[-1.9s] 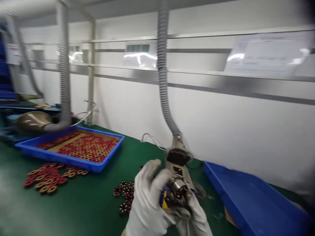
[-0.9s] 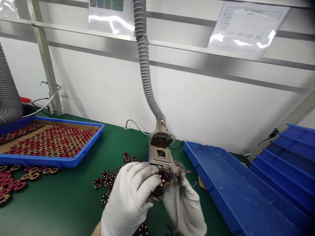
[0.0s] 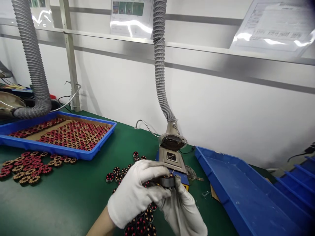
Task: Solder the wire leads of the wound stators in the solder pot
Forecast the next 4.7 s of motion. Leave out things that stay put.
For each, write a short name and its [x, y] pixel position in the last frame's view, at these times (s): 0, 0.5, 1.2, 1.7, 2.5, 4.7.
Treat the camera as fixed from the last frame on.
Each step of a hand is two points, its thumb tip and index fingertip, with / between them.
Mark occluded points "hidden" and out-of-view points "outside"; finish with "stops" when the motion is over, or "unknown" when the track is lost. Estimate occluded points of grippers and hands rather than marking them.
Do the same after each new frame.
wound stator with copper coils: [167, 180] [163, 179] [165, 178] [163, 183] [167, 178] [175, 149]
left hand: [167, 192]/[170, 173] [157, 181]/[162, 173] [150, 175]/[155, 164] [163, 189]/[168, 178] [152, 176]/[156, 166] unknown
right hand: [177, 179]/[169, 169] [168, 182]/[163, 169] [174, 178]/[163, 170] [173, 179]/[164, 173] [161, 184]/[174, 173] [172, 148]/[173, 146]

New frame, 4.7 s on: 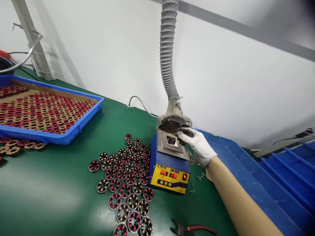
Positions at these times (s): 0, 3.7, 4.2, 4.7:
wound stator with copper coils: [180, 134] outside hidden hidden
right hand: [177, 133]/[177, 129] outside/[77, 234] unknown

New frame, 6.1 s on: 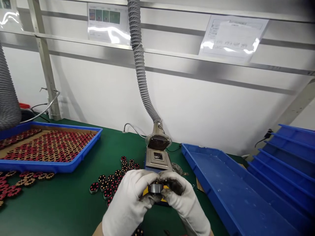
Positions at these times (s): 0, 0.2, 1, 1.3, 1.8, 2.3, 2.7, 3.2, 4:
wound stator with copper coils: [156, 187] [157, 190] [147, 180] [146, 182] [141, 183] [141, 182] [148, 179] [147, 184] [147, 178]
left hand: [150, 192]/[158, 177] [149, 191]/[159, 178] [148, 187]/[152, 171] [130, 171]/[138, 172] [129, 172]/[134, 171] [132, 179]/[138, 170] [137, 184]/[139, 167] [129, 177]/[136, 171] [131, 180]/[136, 182]
right hand: [161, 191]/[159, 181] [167, 175]/[164, 178] [152, 177]/[150, 167] [153, 182]/[146, 171] [147, 182]/[144, 172] [147, 181]/[144, 170] [159, 176]/[147, 173] [156, 185]/[149, 175] [144, 188]/[151, 172]

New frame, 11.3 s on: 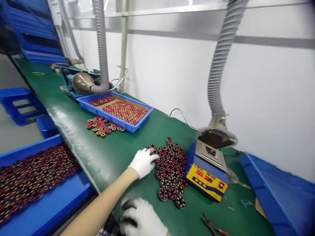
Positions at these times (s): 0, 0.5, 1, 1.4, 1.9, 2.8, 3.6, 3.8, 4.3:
wound stator with red coils: hidden [201, 164] [242, 174] [236, 176] [233, 176] [221, 164] [220, 163] [212, 163] [225, 163]
left hand: [154, 164]/[158, 159] [191, 166]/[199, 165] [222, 173]/[244, 166] [221, 173]/[244, 172] [219, 171]/[238, 169] [213, 159]/[225, 164] [215, 163]/[225, 160] [205, 151]/[213, 150] [208, 155]/[218, 149]
right hand: [121, 228]/[118, 225] [224, 165]/[214, 155] [253, 182]/[256, 169] [256, 171]/[250, 172] [262, 179]/[267, 180] [231, 168]/[223, 156] [226, 167]/[214, 155] [221, 166]/[212, 156] [241, 169]/[226, 161]

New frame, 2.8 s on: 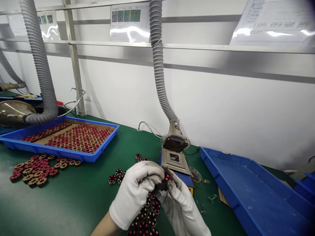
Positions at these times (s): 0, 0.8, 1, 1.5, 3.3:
wound stator with red coils: [163, 180] [162, 179] [158, 180] [165, 178] [160, 188]
left hand: [155, 177]/[164, 180] [157, 181]/[164, 174] [146, 171]/[150, 168] [150, 175]/[155, 165] [154, 172]/[159, 170]
right hand: [170, 182]/[167, 168] [167, 181]/[161, 169] [164, 182]/[160, 171] [177, 180]/[166, 175] unknown

